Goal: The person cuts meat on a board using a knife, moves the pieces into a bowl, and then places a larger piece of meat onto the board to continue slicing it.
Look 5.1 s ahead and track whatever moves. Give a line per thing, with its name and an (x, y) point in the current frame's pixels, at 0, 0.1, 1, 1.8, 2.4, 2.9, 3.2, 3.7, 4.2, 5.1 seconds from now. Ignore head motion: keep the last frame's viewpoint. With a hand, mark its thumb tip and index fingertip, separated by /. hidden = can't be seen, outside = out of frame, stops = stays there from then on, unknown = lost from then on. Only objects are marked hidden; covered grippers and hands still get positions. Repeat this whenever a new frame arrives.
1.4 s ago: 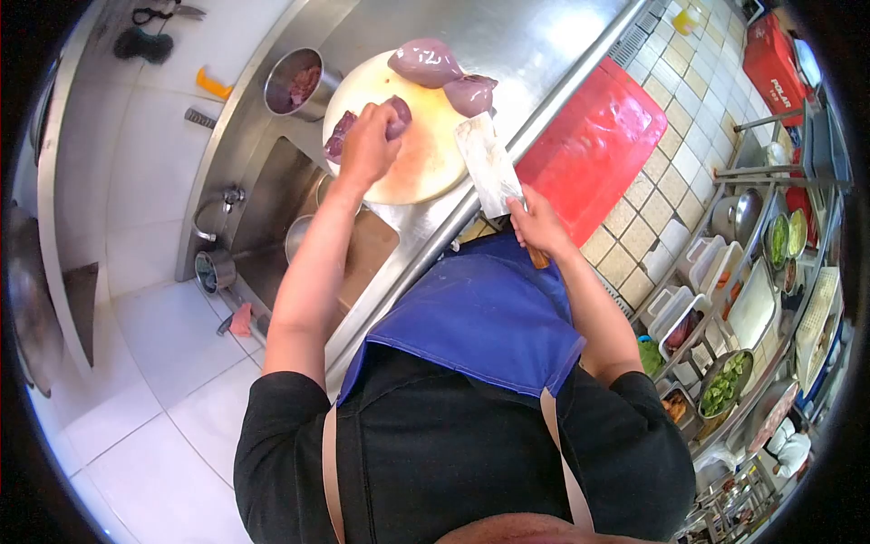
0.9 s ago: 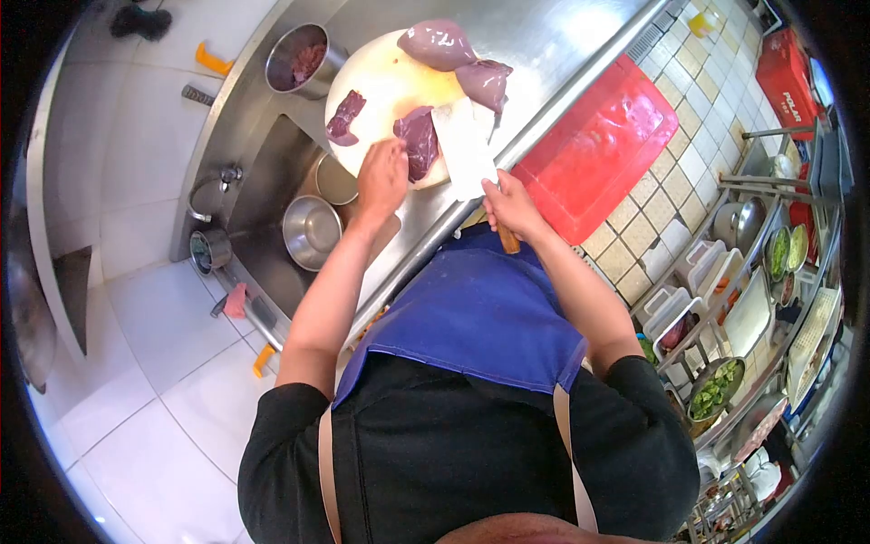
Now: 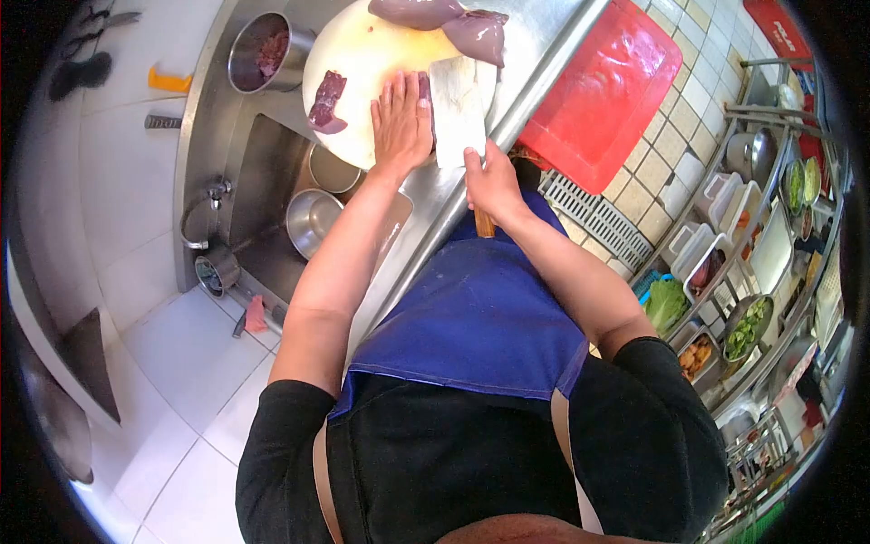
cleaver with wooden handle: (462, 128) (463, 131) (454, 129) (446, 130) (442, 134) (439, 148) (434, 132) (437, 146) (424, 165) (412, 162)
right hand: (466, 146)/(468, 158) (468, 150)/(470, 161) (459, 149)/(464, 161) (448, 149)/(457, 159) (442, 154)/(452, 163) (443, 180)/(443, 187) (434, 164)/(442, 169) (434, 175)/(444, 182) (422, 173)/(430, 181) (431, 169)/(445, 158)

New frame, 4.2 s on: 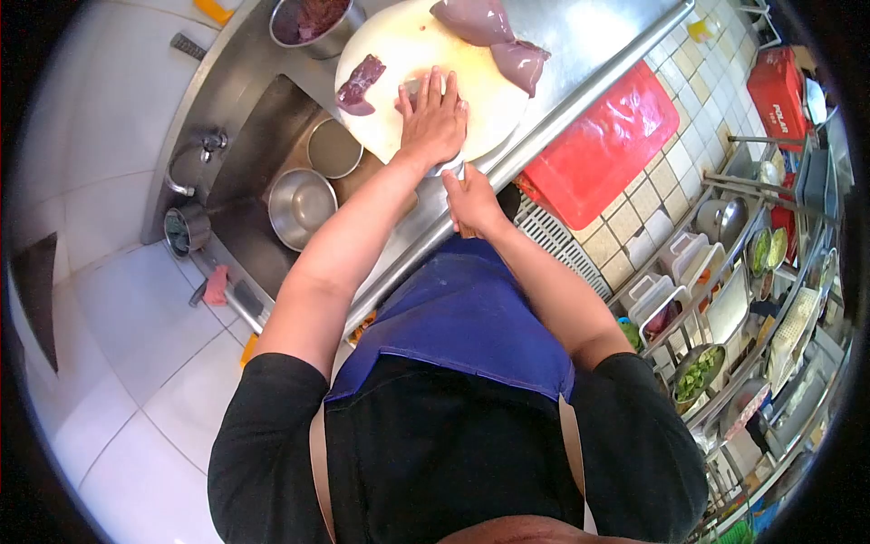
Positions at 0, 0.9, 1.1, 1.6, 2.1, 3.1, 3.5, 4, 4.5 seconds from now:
cleaver with wooden handle: (446, 163) (438, 157) (439, 130) (419, 133) (481, 103) (536, 122) (538, 124) (522, 115) (517, 129)
thick piece of liver: hidden (446, 112) (438, 115) (438, 115) (438, 115) (450, 123) (477, 125) (475, 127) (464, 129)
thin slice of liver: hidden hidden (385, 80) (394, 110) (387, 83) (372, 51) stops
left hand: (462, 101)/(449, 71) (452, 91)/(424, 48) (407, 78)/(370, 69) (366, 95)/(383, 93) (376, 70)/(379, 62) (462, 117)/(452, 100) (463, 116)/(451, 117) (467, 120)/(463, 108) (485, 126)/(476, 110)
right hand: (444, 170)/(447, 180) (456, 167)/(469, 162) (455, 154)/(468, 149) (478, 171)/(479, 158) (511, 158)/(519, 138) (560, 155)/(561, 153) (563, 159)/(560, 155) (558, 155)/(567, 148) (569, 165)/(571, 156)

